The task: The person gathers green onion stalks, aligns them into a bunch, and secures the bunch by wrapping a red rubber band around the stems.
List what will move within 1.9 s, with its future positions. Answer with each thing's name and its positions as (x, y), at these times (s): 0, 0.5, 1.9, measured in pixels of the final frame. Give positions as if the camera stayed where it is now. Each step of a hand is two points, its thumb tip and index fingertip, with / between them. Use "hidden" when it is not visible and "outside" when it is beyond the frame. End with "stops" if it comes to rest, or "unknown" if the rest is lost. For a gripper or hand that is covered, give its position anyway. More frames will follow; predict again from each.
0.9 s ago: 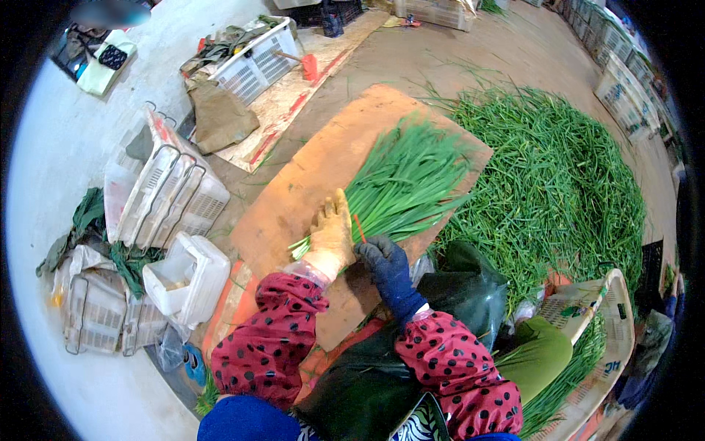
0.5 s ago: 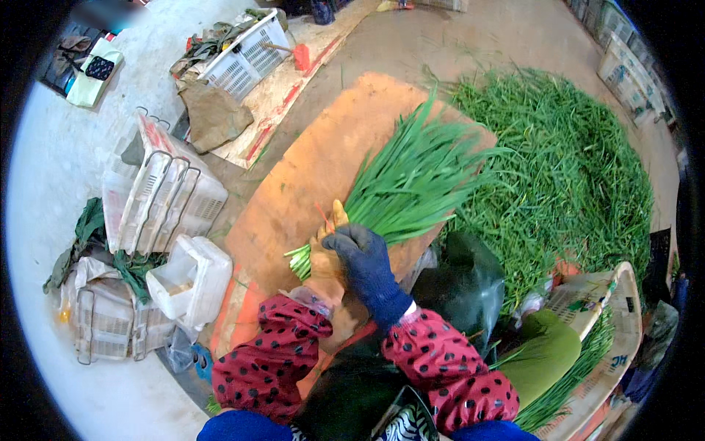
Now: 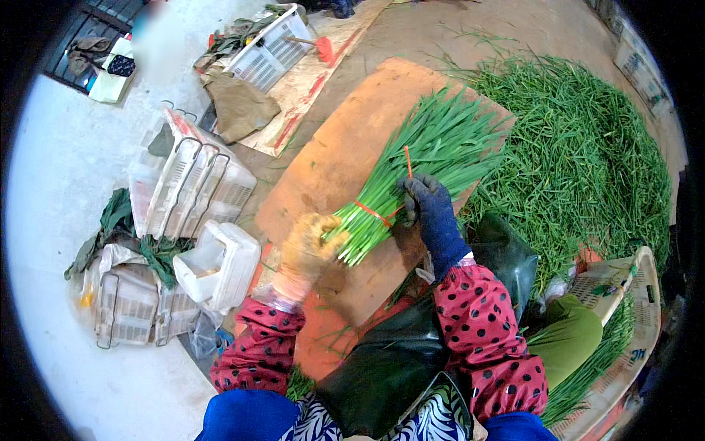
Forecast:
bunch of green onions: (413, 171) (419, 170) (443, 137)
red rubber band: (376, 213) (376, 213) (443, 193)
left hand: (338, 231)/(332, 219) (293, 340)/(297, 316) (403, 159)/(468, 160)
right hand: (406, 182)/(402, 187) (402, 189)/(399, 193) (500, 300)/(521, 265)

